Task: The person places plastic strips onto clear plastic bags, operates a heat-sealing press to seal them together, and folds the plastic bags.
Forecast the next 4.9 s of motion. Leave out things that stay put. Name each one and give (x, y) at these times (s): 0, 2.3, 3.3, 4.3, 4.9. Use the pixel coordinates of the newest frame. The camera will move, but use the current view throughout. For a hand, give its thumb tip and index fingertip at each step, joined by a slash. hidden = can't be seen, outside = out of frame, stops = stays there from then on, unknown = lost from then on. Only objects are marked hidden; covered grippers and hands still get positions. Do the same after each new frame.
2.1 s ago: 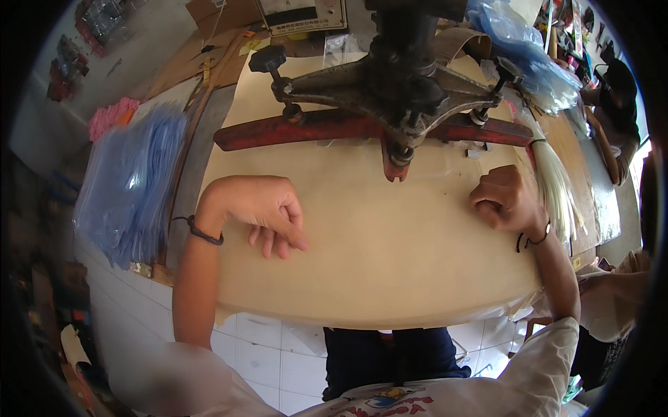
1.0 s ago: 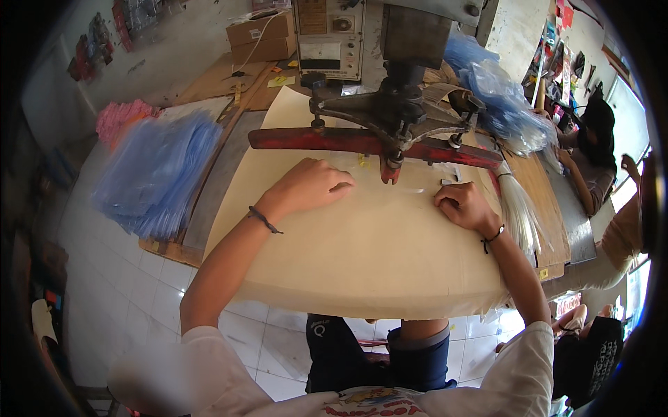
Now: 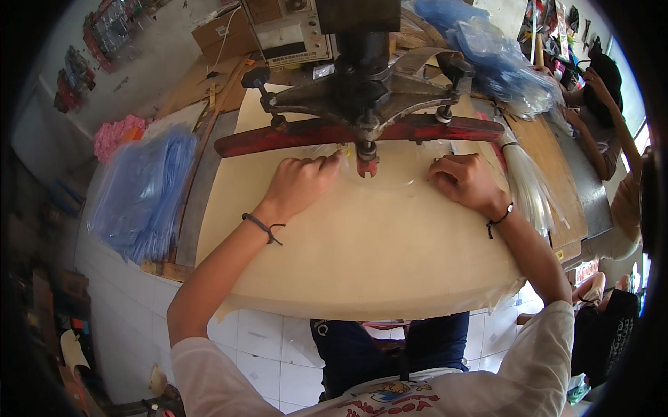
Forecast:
clear plastic bag with loop handles: (371, 208) (376, 207) (313, 230) (391, 293) (405, 293)
left hand: (327, 167)/(336, 152) (332, 159)/(335, 150) (351, 285)/(346, 280) (392, 352)/(402, 316) (360, 235)/(347, 226)
right hand: (441, 178)/(436, 175) (424, 160)/(420, 153) (393, 187)/(383, 179) (397, 223)/(386, 214) (411, 205)/(404, 201)

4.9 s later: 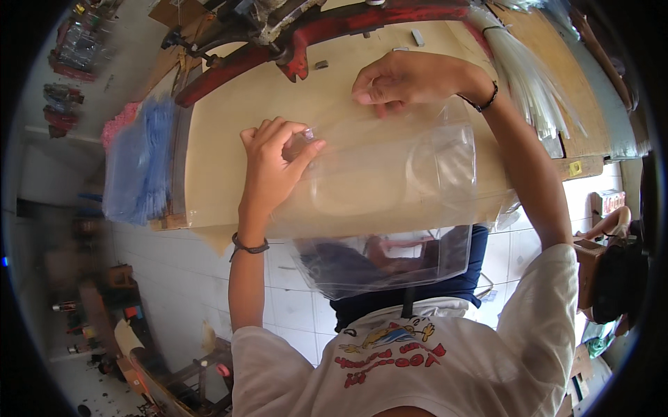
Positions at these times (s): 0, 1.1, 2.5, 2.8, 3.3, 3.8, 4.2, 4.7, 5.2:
clear plastic bag with loop handles: (381, 203) (373, 185) (388, 165) (381, 169) (391, 155) (380, 171) (377, 168) (378, 173) (375, 174)
left hand: (321, 145)/(305, 137) (292, 153)/(301, 138) (264, 169)/(266, 164) (261, 171)/(250, 165) (275, 157)/(247, 126) (278, 153)/(247, 126) (272, 157)/(240, 129) (279, 157)/(266, 134) (281, 158)/(270, 141)
right hand: (363, 102)/(365, 101) (428, 126)/(412, 115) (428, 78)/(412, 51) (446, 113)/(441, 91) (459, 78)/(448, 39) (436, 111)/(429, 107) (436, 107)/(432, 87) (444, 116)/(453, 111) (442, 120)/(438, 108)

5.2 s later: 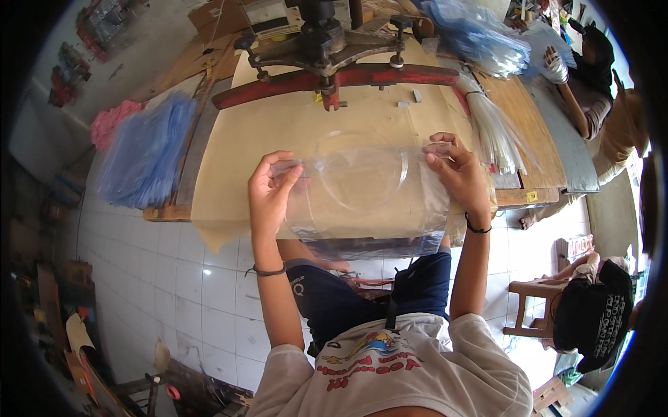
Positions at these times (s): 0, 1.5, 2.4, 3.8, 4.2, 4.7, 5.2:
clear plastic bag with loop handles: (365, 200) (441, 271) hidden (538, 140) stops
left hand: (300, 168)/(292, 153) (415, 252)/(420, 227) (329, 287)/(329, 280) (314, 320)/(311, 310) (315, 312)/(311, 303) unknown
right hand: (428, 155)/(425, 147) (499, 283)/(497, 263) unknown

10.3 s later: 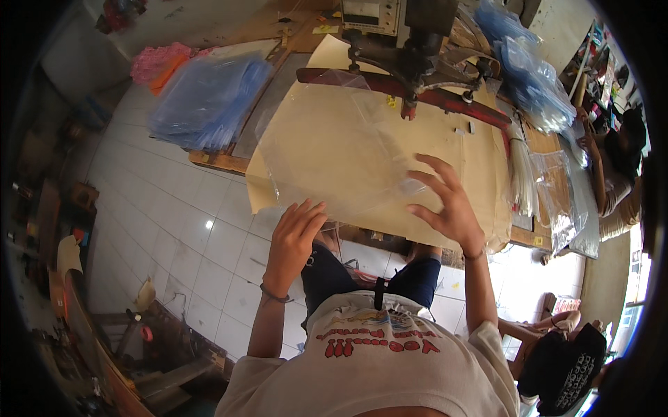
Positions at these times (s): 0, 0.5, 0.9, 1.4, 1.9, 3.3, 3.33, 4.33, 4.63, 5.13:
clear plastic bag without handles: (334, 151) (330, 173) (331, 148) (333, 133) (337, 133) stops
left hand: (312, 226)/(320, 214) (309, 240)/(318, 232) (301, 185)/(306, 177) (296, 162)/(295, 166) (301, 182)/(294, 170) (400, 152)/(404, 137) (399, 150)/(404, 136) (405, 154)/(405, 140) (405, 154)/(409, 142) (406, 155)/(407, 146)
right hand: (412, 205)/(414, 177) (397, 230)/(387, 203) (391, 176)/(389, 164) (397, 154)/(392, 159) (392, 149)/(392, 146) (415, 163)/(408, 151) (415, 163)/(409, 151) (417, 167)/(414, 158) stops

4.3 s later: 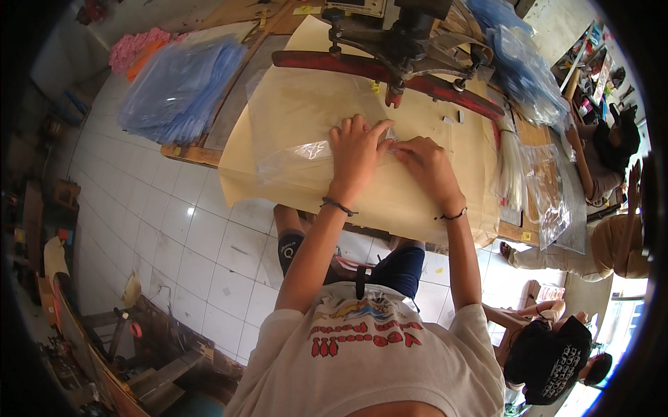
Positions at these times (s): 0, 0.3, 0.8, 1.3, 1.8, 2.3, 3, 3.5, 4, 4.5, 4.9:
left hand: (388, 142)/(388, 127) (387, 142)/(393, 129) (388, 143)/(390, 134) (358, 159)/(363, 145) (264, 168)/(264, 162) (279, 181)/(274, 176) (268, 165)/(267, 155) (270, 166)/(265, 160) (267, 163)/(263, 158) (264, 159)/(263, 152) (258, 174)/(263, 155)
right hand: (400, 157)/(398, 147) (400, 158)/(397, 148) (403, 161)/(397, 149) (387, 175)/(397, 151) (303, 178)/(287, 169) (290, 173)/(278, 162) (287, 172)/(279, 165) (287, 173)/(277, 165) (293, 173)/(279, 160) (294, 176)/(276, 167) (292, 177)/(278, 171)

